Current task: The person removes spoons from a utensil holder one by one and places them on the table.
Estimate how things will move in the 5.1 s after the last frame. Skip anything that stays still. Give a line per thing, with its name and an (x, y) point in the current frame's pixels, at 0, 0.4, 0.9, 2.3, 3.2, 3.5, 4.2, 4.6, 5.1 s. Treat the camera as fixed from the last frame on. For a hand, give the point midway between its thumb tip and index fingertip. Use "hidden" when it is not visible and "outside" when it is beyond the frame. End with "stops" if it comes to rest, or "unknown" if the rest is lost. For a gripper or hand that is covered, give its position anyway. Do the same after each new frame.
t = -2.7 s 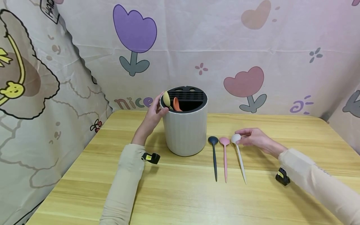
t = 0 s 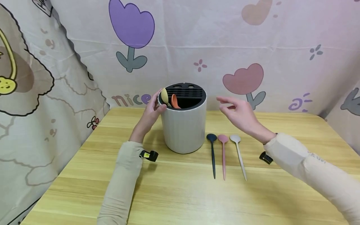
orange plastic spoon: (174, 102) (174, 102) (174, 102) (177, 99) (180, 95) (182, 93) (185, 92) (186, 93) (194, 85)
right hand: (216, 101) (195, 90) (177, 94) (174, 96) (180, 91) (183, 90) (185, 87) (183, 86) (192, 78)

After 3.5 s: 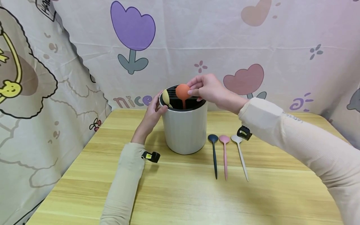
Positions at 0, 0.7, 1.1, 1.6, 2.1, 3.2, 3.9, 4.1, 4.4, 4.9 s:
orange plastic spoon: (183, 94) (186, 94) (186, 94) (195, 86) (201, 71) (217, 87) (222, 119) (223, 122) (229, 129) (240, 138)
right hand: (184, 91) (186, 88) (184, 87) (193, 79) (200, 61) (215, 73) (217, 103) (219, 107) (224, 114) (237, 123)

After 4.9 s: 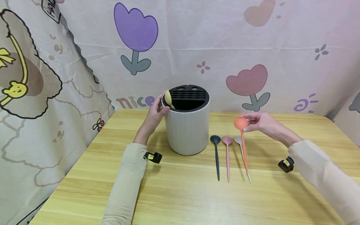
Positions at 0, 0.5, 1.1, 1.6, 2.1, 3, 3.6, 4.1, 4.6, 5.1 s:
orange plastic spoon: (243, 139) (251, 144) (258, 149) (257, 154) stops
right hand: (240, 124) (248, 129) (251, 134) (249, 138) (250, 141) (250, 141) (242, 123) (224, 109) (208, 99) (190, 93)

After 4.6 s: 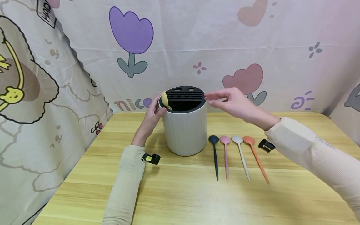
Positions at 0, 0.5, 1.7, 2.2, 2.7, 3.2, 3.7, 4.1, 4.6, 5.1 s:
yellow plastic spoon: (165, 99) (165, 99) (166, 99) (168, 101) (172, 100) (175, 96) (178, 91) (179, 89) (180, 81) (188, 64)
right hand: (204, 99) (187, 94) (161, 95) (166, 100) (169, 99) (173, 93) (175, 82) (176, 82) (177, 71) (185, 51)

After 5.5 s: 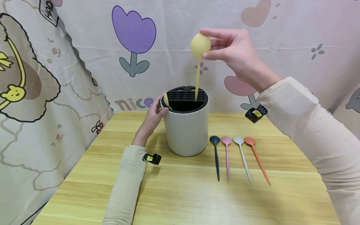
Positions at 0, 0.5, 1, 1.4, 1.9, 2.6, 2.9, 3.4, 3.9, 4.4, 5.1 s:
yellow plastic spoon: (199, 59) (211, 57) (222, 66) (229, 84) (232, 106) (236, 125) (240, 131) (250, 138) (259, 145) (266, 148) (269, 153)
right hand: (198, 42) (210, 40) (222, 51) (227, 68) (228, 88) (231, 108) (236, 114) (244, 123) (253, 130) (261, 133) (262, 137)

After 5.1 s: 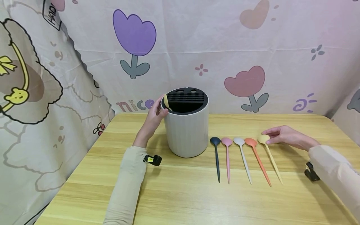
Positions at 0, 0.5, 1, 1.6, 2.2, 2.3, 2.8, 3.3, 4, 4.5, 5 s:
right hand: (262, 138) (261, 139) (262, 138) (262, 135) (244, 118) (239, 115) (217, 111) (198, 103) (170, 101) (163, 99) (162, 99)

